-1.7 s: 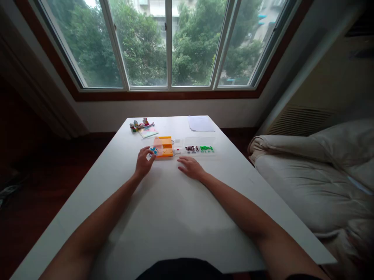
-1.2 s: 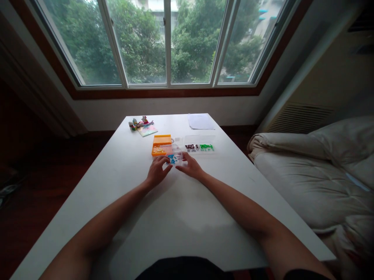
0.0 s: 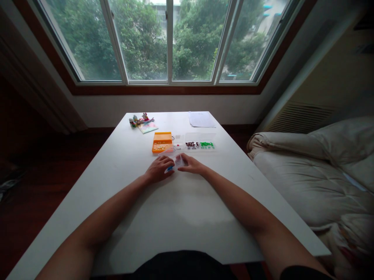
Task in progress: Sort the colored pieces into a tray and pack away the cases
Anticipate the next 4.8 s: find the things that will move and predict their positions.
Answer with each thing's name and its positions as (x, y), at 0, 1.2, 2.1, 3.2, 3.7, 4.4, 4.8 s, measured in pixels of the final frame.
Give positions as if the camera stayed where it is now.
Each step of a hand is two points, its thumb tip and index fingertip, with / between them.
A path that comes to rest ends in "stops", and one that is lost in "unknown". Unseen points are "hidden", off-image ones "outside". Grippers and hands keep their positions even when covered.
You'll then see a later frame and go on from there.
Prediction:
clear tray with blue pieces: (173, 164) (173, 162) (172, 162) (168, 159) (166, 154) (168, 161) (167, 161)
small clear case with red piece: (178, 142) (178, 142) (178, 142) (179, 149) (185, 139) (165, 154) (164, 154)
left hand: (173, 171)/(176, 167) (173, 170)/(175, 163) (170, 167)/(173, 162) (169, 167)/(167, 150) (167, 161)/(161, 147) (171, 166)/(167, 154) (169, 164)/(166, 150)
right hand: (178, 170)/(176, 159) (178, 170)/(178, 158) (186, 155)/(185, 148) (184, 154)/(184, 153) (189, 147)/(188, 145) (176, 160)/(172, 160) (174, 161)/(169, 155)

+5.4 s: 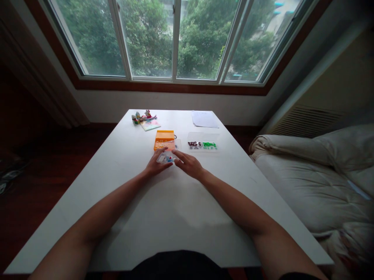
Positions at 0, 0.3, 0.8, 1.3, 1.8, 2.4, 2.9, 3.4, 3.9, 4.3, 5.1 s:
clear tray with blue pieces: (169, 160) (169, 160) (171, 161) (174, 163) (174, 163) (174, 163) (174, 163) (174, 161) (175, 160) stops
small clear case with red piece: (167, 153) (167, 153) (170, 152) (188, 143) (183, 150) stops
clear case for brown pieces: (195, 141) (195, 141) (195, 141) (195, 141) (195, 141) (195, 141) (195, 141) (194, 143) (195, 145) (195, 145) (197, 152)
right hand: (177, 162)/(172, 153) (176, 163)/(171, 153) (180, 159)/(176, 154) (191, 151)/(190, 151) (186, 158)/(184, 156) (189, 153)/(187, 151) (201, 145)/(199, 145) (198, 148)/(198, 149) (201, 149)/(200, 148) (202, 147)/(203, 146) (202, 150)/(202, 150)

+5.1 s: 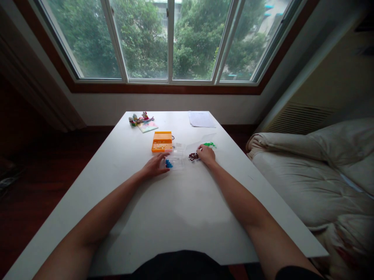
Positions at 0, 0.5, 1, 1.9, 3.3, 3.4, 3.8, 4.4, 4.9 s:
clear case for brown pieces: (194, 152) (196, 152) (180, 154) (170, 160) (188, 146) stops
clear case for green pieces: (209, 142) (209, 142) (209, 142) (209, 142) (208, 144) (208, 144) (206, 145) (204, 149) (183, 153)
right hand: (199, 150)/(199, 150) (200, 147)/(198, 147) (185, 147)/(183, 148) (177, 160)/(173, 158) (211, 146)/(212, 147) (212, 145)/(214, 146) (213, 147)/(215, 146) (208, 145)/(207, 145) (187, 146)/(188, 148)

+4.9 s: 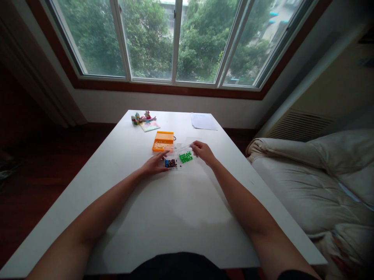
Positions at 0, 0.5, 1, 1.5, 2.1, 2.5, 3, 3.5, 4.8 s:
clear tray with blue pieces: (171, 162) (170, 164) (172, 164) (172, 162) (174, 163) (174, 163) (174, 163) (174, 163) (178, 167)
clear case for green pieces: (185, 154) (174, 158) (171, 157) (193, 145) (209, 148) stops
orange hinged case: (164, 142) (164, 142) (164, 142) (164, 142) (163, 142) (154, 139) (162, 129) (187, 141) (172, 157)
left hand: (168, 170)/(169, 151) (168, 170)/(169, 151) (168, 170)/(169, 152) (167, 167)/(169, 154) (156, 155)/(156, 150) (150, 148)/(150, 147) (161, 146)/(159, 146) (177, 162)/(177, 162) (175, 172)/(177, 157)
right hand: (190, 146)/(191, 149) (182, 154)/(179, 153) (179, 160)/(177, 157) (203, 142)/(201, 141) (220, 148)/(222, 146) (220, 146)/(221, 142) (211, 140)/(210, 138) (197, 136)/(192, 140) (185, 154)/(181, 152)

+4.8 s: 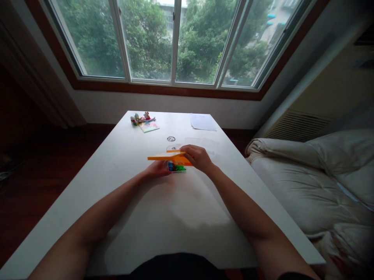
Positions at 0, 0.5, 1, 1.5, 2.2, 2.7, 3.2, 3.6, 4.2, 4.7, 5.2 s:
clear tray with blue pieces: (177, 167) (177, 166) (176, 166) (176, 165) (179, 173) stops
small clear case with red piece: (174, 148) (174, 148) (174, 148) (174, 148) (174, 148) (174, 148) (174, 148) (174, 148) (174, 148) (174, 158) (167, 159)
orange hinged case: (171, 157) (164, 170) (169, 153) (190, 134) (187, 134) (171, 150) (150, 142) (139, 146) (142, 147) stops
right hand: (183, 154)/(180, 153) (179, 164)/(176, 162) (186, 153)/(182, 149) (204, 133)/(203, 138) (200, 136)/(198, 136) (186, 149)/(182, 149) (187, 148)/(186, 144) (182, 157)/(182, 145) (183, 158)/(178, 150) (182, 159)/(174, 156) (194, 147)/(196, 137)

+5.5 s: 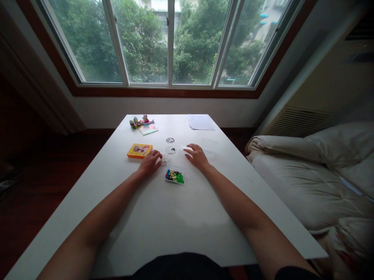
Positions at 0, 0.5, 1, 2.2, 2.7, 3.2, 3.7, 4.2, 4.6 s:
small clear case with red piece: (164, 160) (162, 160) hidden hidden (155, 160) stops
clear case for brown pieces: (190, 151) (186, 156) (177, 159) (173, 163) (134, 149) (132, 149) (131, 148) (130, 147) (129, 150)
clear case for green pieces: (209, 148) (209, 148) (199, 150) (185, 156) (182, 160) (177, 159) (171, 158) (144, 147) (142, 148)
left hand: (161, 161)/(163, 159) (161, 161)/(164, 157) (162, 163)/(169, 157) (168, 168)/(169, 159) (139, 148)/(131, 145) (139, 151)/(129, 147) (139, 152)/(129, 146) (133, 148)/(129, 145) (141, 150)/(138, 145)
right hand: (187, 154)/(184, 148) (186, 155)/(182, 150) (198, 149)/(196, 147) (184, 160)/(182, 151) (185, 156)/(183, 154) (180, 165)/(177, 156) (173, 164)/(170, 154) (145, 154)/(147, 144) (147, 147)/(146, 142)

